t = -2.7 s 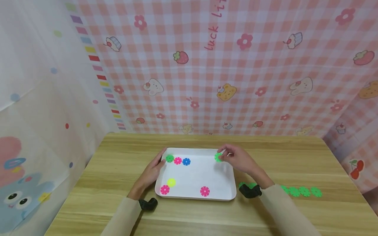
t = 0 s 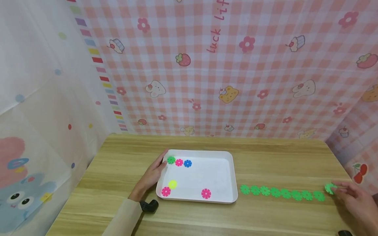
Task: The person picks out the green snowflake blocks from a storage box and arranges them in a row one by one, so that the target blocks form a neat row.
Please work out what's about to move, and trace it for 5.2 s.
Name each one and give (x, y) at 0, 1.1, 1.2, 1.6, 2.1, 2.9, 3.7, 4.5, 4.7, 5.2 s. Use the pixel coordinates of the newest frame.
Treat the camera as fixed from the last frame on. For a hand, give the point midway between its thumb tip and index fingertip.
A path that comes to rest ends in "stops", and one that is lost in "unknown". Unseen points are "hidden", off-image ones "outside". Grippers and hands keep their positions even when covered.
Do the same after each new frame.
green snowflake block: (330, 189) (330, 196) stops
right hand: (324, 181) (325, 187) (324, 186) (323, 187) (314, 173) (256, 148) (203, 149) (178, 159) (176, 160) (172, 161)

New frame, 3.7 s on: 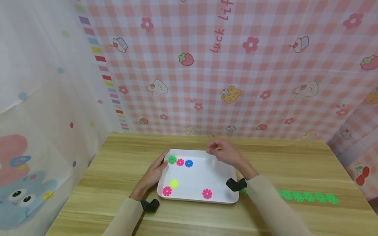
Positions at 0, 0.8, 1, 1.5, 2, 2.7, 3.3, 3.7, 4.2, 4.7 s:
green snowflake block: (172, 159) (172, 159) (172, 159) (172, 163) (171, 166) (173, 169) (174, 169) (177, 166) (186, 162) (198, 158)
right hand: (205, 149) (179, 159) (177, 159) (173, 161) (172, 164) (174, 166) (175, 164) (177, 162) (186, 157) (197, 154)

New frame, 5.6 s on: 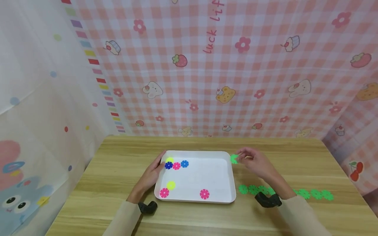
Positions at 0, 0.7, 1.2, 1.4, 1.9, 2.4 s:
green snowflake block: (234, 159) (283, 167) (316, 178) (326, 182) (339, 190) (340, 194)
right hand: (233, 155) (280, 162) (312, 173) (320, 176) (339, 184) (337, 187)

